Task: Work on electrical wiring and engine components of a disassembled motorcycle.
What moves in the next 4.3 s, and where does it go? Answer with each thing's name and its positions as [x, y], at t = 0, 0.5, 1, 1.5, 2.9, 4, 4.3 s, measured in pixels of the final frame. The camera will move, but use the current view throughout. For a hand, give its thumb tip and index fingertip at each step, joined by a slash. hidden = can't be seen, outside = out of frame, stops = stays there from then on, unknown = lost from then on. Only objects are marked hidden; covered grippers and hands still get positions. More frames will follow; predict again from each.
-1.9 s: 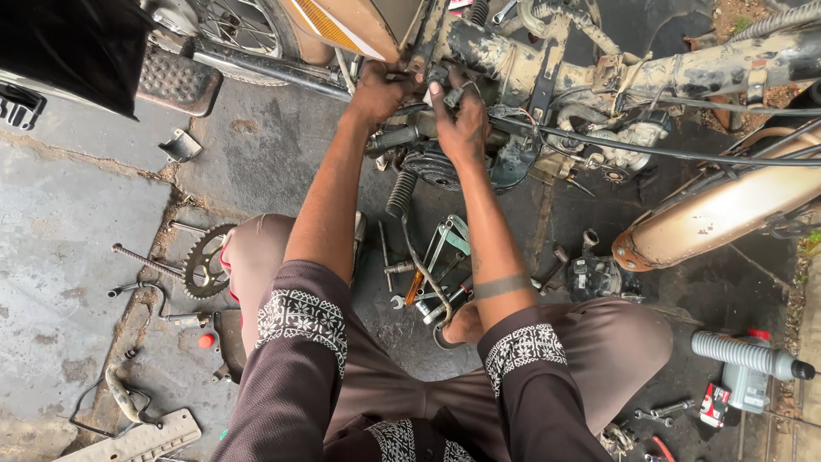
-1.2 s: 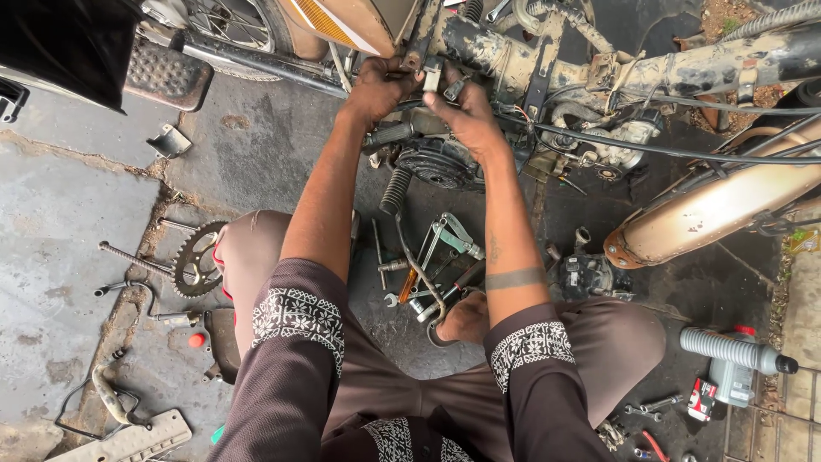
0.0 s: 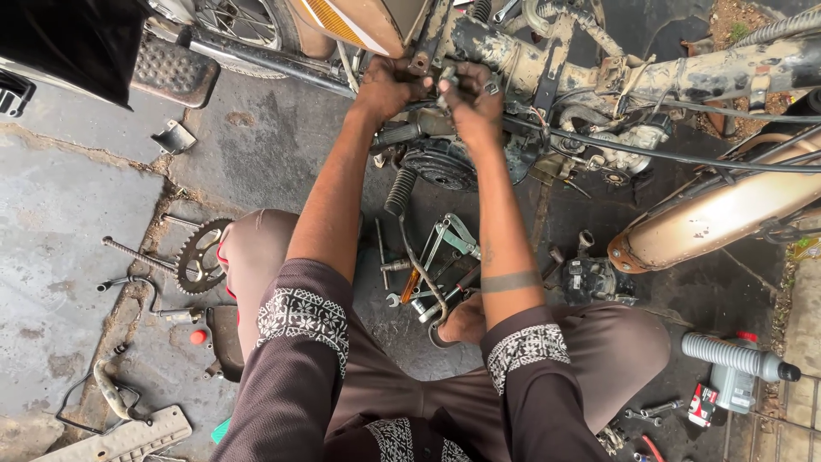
grey sleeved wire with connector: [452, 82] [451, 84] [454, 86] [456, 88] [453, 87] [513, 136] [525, 145]
left hand: [428, 86]/[420, 75] [437, 90]/[412, 76] [428, 83]/[408, 66] [430, 87]/[415, 69] [414, 73]/[403, 55] [426, 77]/[426, 71] [450, 91]/[454, 81]
right hand: [439, 87]/[455, 68] [450, 76]/[449, 71] [439, 82]/[446, 68] [440, 79]/[442, 69] [438, 72]/[458, 80] [507, 131]/[511, 125] [520, 143]/[523, 134]

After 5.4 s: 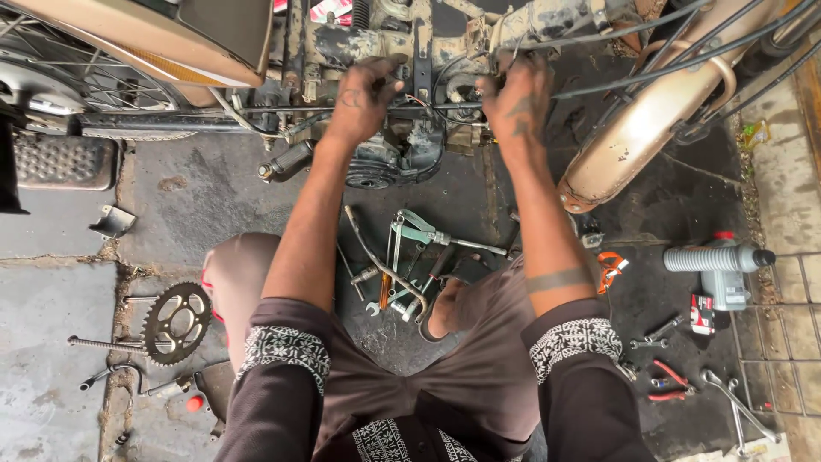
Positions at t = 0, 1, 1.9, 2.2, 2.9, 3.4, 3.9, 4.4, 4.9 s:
grey sleeved wire with connector: hidden [425, 105] [408, 90] [411, 62] [317, 111] [320, 117] [323, 124] [328, 120] [315, 126]
left hand: [399, 84]/[403, 60] [358, 61]/[352, 29] [340, 53]/[326, 63] [316, 56]/[311, 53] [278, 109]/[279, 101] [291, 135]/[274, 111] [290, 130]/[277, 113] [298, 139]/[286, 111] [304, 141]/[304, 118]
right hand: [483, 77]/[500, 65] [430, 113]/[432, 94] [427, 105]/[422, 89] [428, 72]/[428, 63] [325, 141]/[325, 130] [330, 137]/[332, 125] [339, 153]/[335, 143] [337, 141]/[342, 132] [339, 146]/[334, 132]

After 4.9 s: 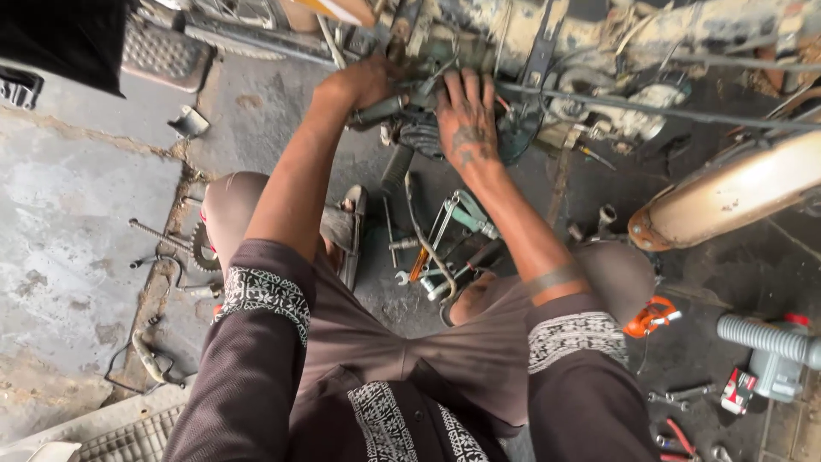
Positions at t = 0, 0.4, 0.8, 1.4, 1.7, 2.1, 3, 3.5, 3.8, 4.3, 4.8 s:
long bent dirty rubber hose: [422, 237] [423, 250] [421, 247] [649, 175] [675, 144] [616, 131] [446, 44] [453, 61] [464, 63] [486, 66] [499, 65]
left hand: [408, 96]/[415, 71] [414, 98]/[415, 77] [412, 97]/[417, 72] [417, 79]/[415, 61] [439, 85]/[432, 53] [501, 63]/[499, 46] outside [362, 4]/outside [358, 8]/outside [398, 8]/outside [406, 13]/outside
right hand: [447, 113]/[446, 97] [413, 237]/[417, 223] [431, 258]/[435, 250] [599, 163]/[598, 140] [663, 130]/[658, 125] [608, 110]/[593, 117] [494, 77]/[509, 57] [507, 75]/[513, 45] [506, 94]/[521, 45] [539, 90]/[540, 59] [545, 94]/[550, 56]

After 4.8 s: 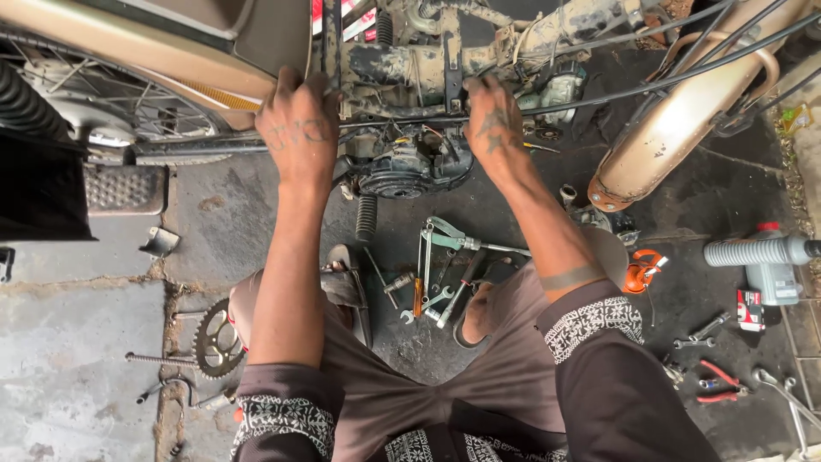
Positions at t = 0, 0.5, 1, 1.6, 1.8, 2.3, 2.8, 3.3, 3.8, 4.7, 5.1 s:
long bent dirty rubber hose: [430, 110] [512, 101] [518, 110] [526, 119] [525, 116] [508, 112] [463, 115] [507, 107] stops
left hand: [337, 98]/[324, 90] [406, 108]/[399, 98] [424, 121]/[419, 106] [422, 121]/[426, 104] [421, 121]/[424, 100] [412, 123]/[418, 105] [402, 127]/[413, 100] [403, 145]/[375, 123] [435, 149]/[427, 140] [422, 164]/[376, 133] [423, 165]/[380, 127]
right hand: [479, 117]/[470, 86] [574, 105]/[564, 80] [557, 91]/[569, 83] [563, 95]/[571, 97] [613, 94]/[627, 98] [556, 90]/[577, 99] [478, 118]/[478, 106] [426, 109]/[393, 77] [413, 111]/[382, 96] [392, 114]/[381, 97] [379, 121]/[382, 104]

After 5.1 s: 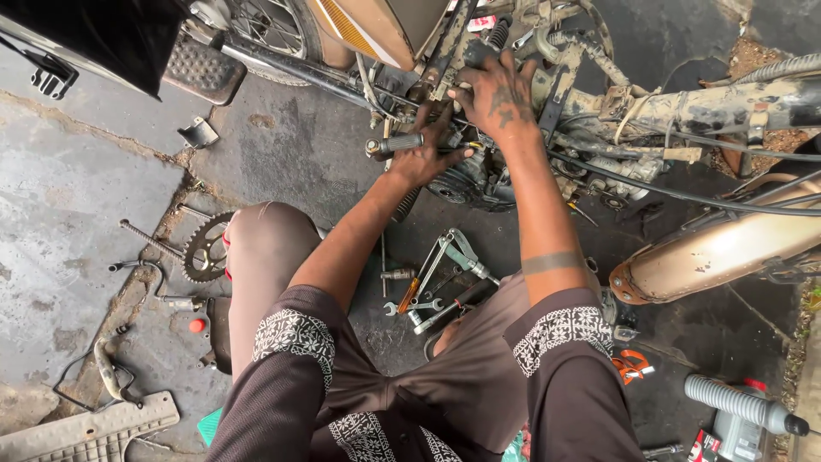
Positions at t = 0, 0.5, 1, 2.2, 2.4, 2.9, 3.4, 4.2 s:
long bent dirty rubber hose: [571, 142] [573, 150] [568, 151] [581, 153] [575, 162] [584, 162] [586, 152] [580, 147]
right hand: [452, 95]/[462, 81] [455, 99]/[462, 87] [453, 109]/[457, 105] [466, 110]/[468, 113] [455, 119]/[459, 103] [473, 125]/[473, 109] [473, 116]/[478, 91] [470, 103]/[480, 94]

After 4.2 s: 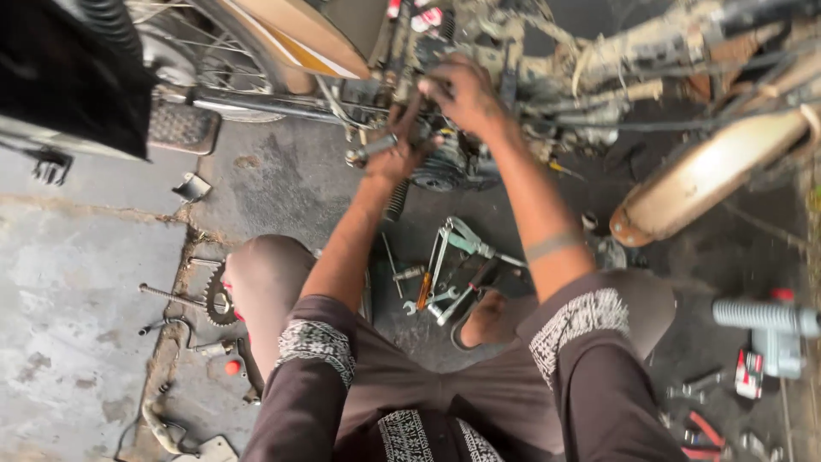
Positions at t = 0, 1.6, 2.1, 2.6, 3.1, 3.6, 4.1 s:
long bent dirty rubber hose: [545, 105] hidden hidden hidden [522, 101] stops
red-handled combination pliers: hidden [571, 450] [572, 459] [735, 403] [369, 195] [386, 172] [400, 163]
right hand: [432, 92]/[439, 81] [575, 433]/[583, 452] [584, 451]/[578, 458] [778, 398]/[782, 355] [368, 205]/[339, 191] [370, 200]/[359, 192] [390, 197]/[383, 163]

